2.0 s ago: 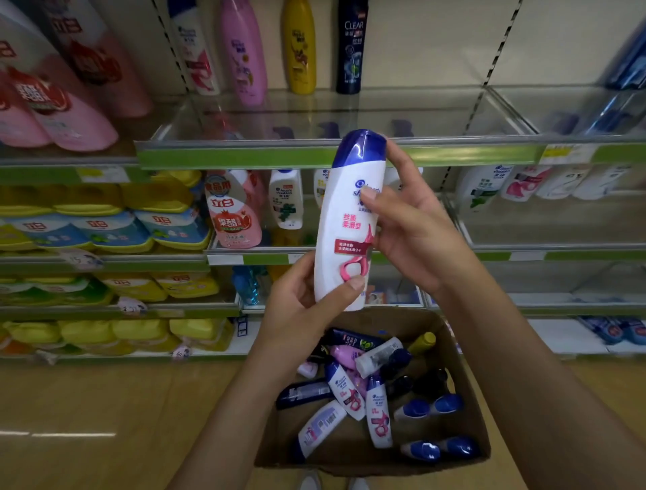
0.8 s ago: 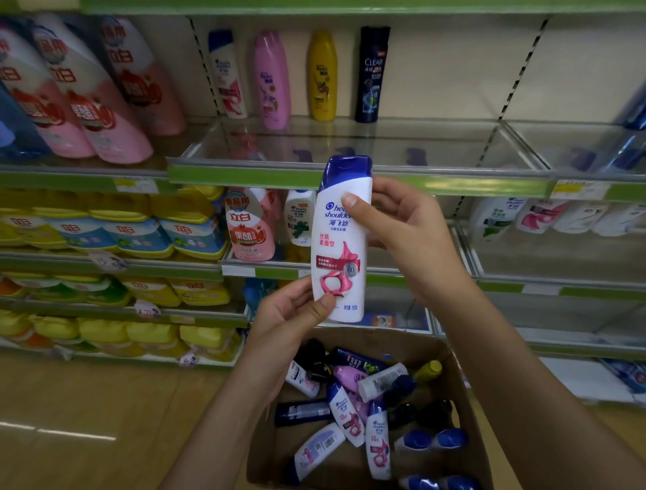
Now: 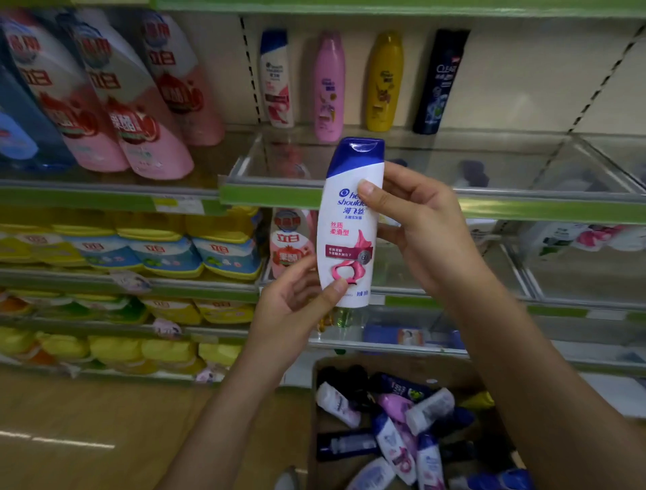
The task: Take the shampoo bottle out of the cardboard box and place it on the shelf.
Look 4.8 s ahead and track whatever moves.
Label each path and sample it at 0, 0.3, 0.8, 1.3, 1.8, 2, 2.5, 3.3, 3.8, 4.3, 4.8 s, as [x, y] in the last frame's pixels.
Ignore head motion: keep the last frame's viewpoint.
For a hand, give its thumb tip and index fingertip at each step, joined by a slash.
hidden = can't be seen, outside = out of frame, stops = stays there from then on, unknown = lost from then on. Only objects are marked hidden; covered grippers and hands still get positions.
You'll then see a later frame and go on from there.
white Head & Shoulders bottle with blue cap: [349, 222] [279, 164] [251, 99] [252, 109] [329, 112] [395, 119] [503, 110] [490, 89] [486, 83] [487, 83] [508, 76]
left hand: [345, 284]/[340, 254] [277, 215]/[280, 198] [258, 147]/[256, 133] [258, 150]/[256, 138] [332, 155]/[328, 137] [391, 163]/[386, 142] [493, 152]/[480, 129] [480, 122]/[469, 108] [465, 117]/[453, 101] [467, 118]/[451, 99] [501, 113]/[490, 102]
right hand: [362, 190]/[356, 168] [293, 140]/[296, 122] [257, 85]/[264, 74] [256, 98]/[263, 83] [336, 100]/[341, 83] [406, 107]/[412, 91] [516, 100]/[517, 79] [502, 71]/[504, 55] [498, 69]/[503, 55] [497, 68]/[505, 66] [524, 101]/[525, 91]

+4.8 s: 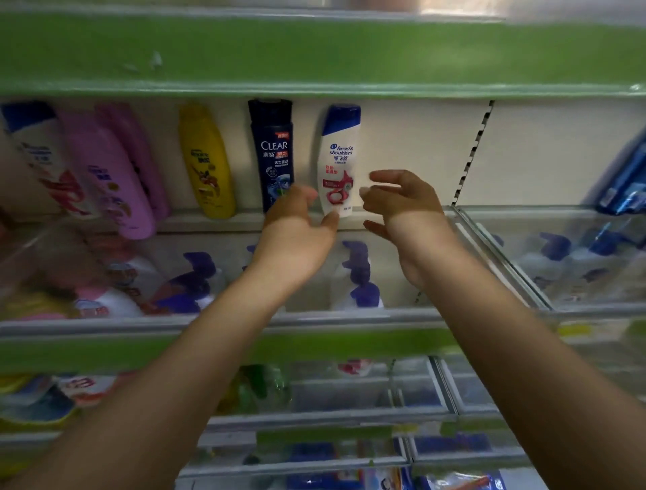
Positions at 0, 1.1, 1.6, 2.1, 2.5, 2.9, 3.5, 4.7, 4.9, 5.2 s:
left hand: [337, 207]/[324, 191] outside outside outside outside outside outside unknown
right hand: [364, 192]/[367, 176] outside outside outside outside outside outside unknown

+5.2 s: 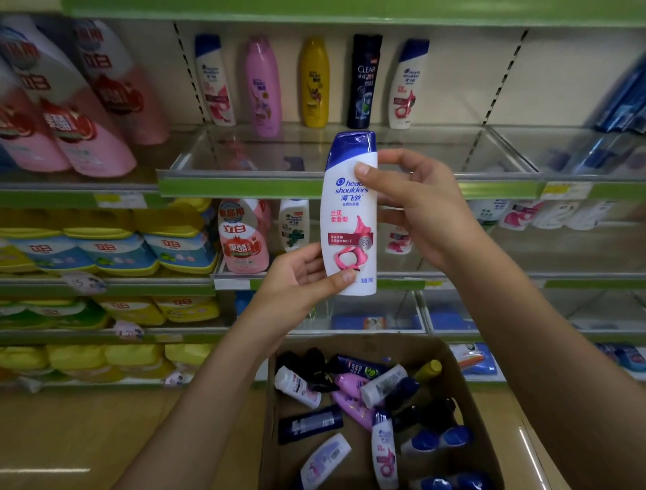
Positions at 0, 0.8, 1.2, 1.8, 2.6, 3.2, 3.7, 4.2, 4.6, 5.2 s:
white Head & Shoulders bottle with blue cap: [349, 213] [418, 114] [416, 111] [412, 101] [411, 92] [411, 92] [410, 97] stops
left hand: [355, 278]/[351, 246] [417, 153]/[409, 141] [416, 147]/[408, 138] [411, 133]/[404, 124] [409, 122]/[404, 113] [409, 120]/[404, 112] [403, 125]/[389, 116] [402, 170]/[395, 159] [375, 299]/[369, 288] [410, 439]/[414, 428]
right hand: [358, 167]/[361, 159] [433, 87]/[430, 74] [427, 95]/[428, 73] [422, 87]/[425, 68] [421, 79]/[424, 63] [420, 78]/[423, 64] [425, 89]/[436, 77] [425, 153]/[430, 136] [412, 273]/[412, 256] [465, 396]/[459, 382]

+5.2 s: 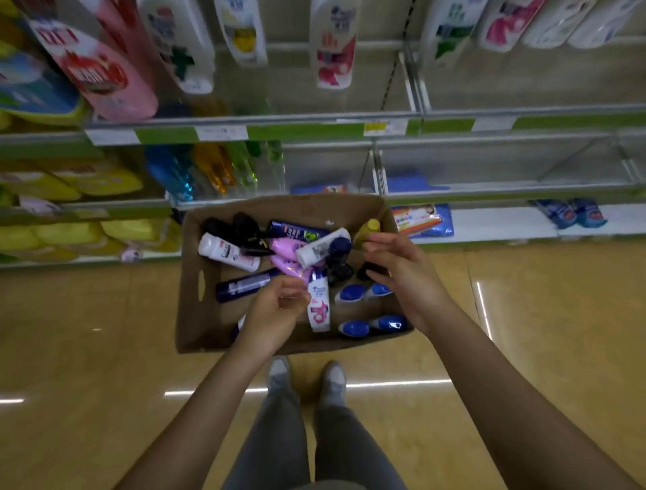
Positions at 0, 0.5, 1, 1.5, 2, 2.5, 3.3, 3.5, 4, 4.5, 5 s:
white Head & Shoulders bottle with blue cap: [350, 294] [350, 294] [347, 295] [343, 282] [338, 231] [312, 191] [331, 117] [319, 123] [252, 43] outside outside
left hand: [306, 297]/[308, 286] [309, 322]/[308, 315] [291, 341]/[294, 334] [311, 308]/[305, 293] [324, 293]/[330, 265] [324, 268]/[312, 243] [341, 230]/[334, 191] [318, 230]/[342, 200] [271, 153]/[278, 115] outside outside
right hand: [370, 251]/[366, 238] [361, 293]/[362, 281] [350, 302]/[347, 287] [351, 271]/[353, 257] [352, 181]/[349, 181] [327, 130]/[315, 111] [361, 25]/[351, 3] [326, 33]/[337, 16] outside outside outside

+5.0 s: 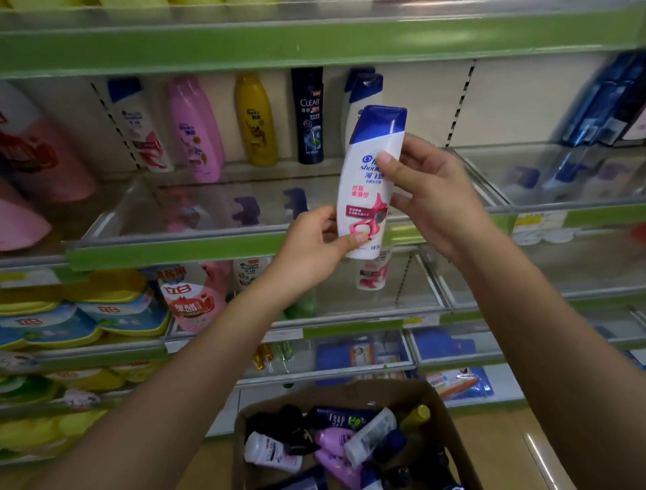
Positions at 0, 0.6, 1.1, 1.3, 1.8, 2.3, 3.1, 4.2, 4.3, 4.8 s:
white Head & Shoulders bottle with blue cap: [368, 182] [364, 158] [362, 147] [361, 144] [360, 141] [359, 139] [358, 132] [364, 136] stops
left hand: [368, 233]/[363, 215] [377, 193]/[367, 180] [372, 182]/[362, 165] [369, 179]/[361, 162] [367, 174]/[358, 158] [366, 170]/[354, 159] [363, 163]/[348, 153] [349, 189]/[339, 176] [346, 214]/[338, 200] [335, 413]/[334, 400]
right hand: [378, 161]/[371, 144] [378, 138]/[373, 119] [376, 130]/[374, 110] [374, 127]/[373, 109] [372, 123]/[370, 106] [372, 122]/[377, 103] [371, 115]/[376, 98] [399, 162]/[400, 152] [403, 186]/[403, 175] [391, 381]/[388, 367]

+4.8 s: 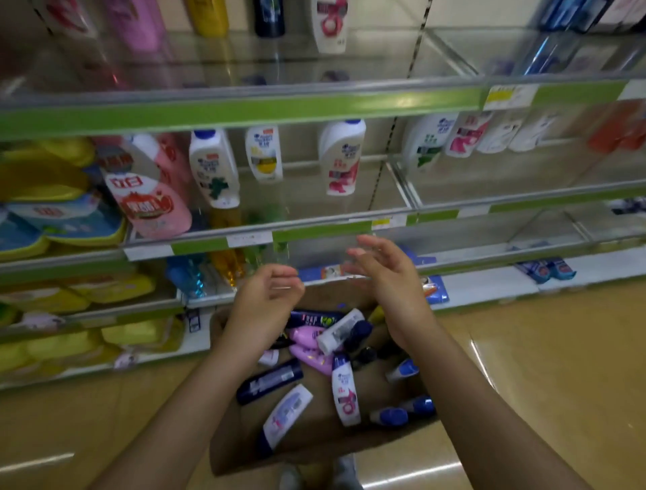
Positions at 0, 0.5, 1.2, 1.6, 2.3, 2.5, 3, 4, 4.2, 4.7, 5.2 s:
white Head & Shoulders bottle with blue cap: [345, 390] [345, 390] [345, 390] [342, 391] [315, 339] [306, 309] [287, 235] [241, 131] [232, 123] [329, 24] outside
left hand: [302, 284]/[301, 273] [309, 374]/[313, 369] [299, 400]/[298, 396] [296, 412]/[295, 406] [318, 381]/[317, 368] [310, 360]/[311, 342] [297, 299]/[286, 270] [257, 223]/[272, 201] [247, 226]/[258, 190] [332, 116]/[327, 86] [348, 53]/[337, 31]
right hand: [357, 252]/[354, 241] [366, 343]/[361, 338] [346, 378]/[349, 380] [333, 378]/[341, 379] [318, 323]/[313, 327] [311, 287]/[301, 293] [290, 181]/[285, 196] [250, 38]/[262, 40] [249, 34]/[258, 36] outside outside

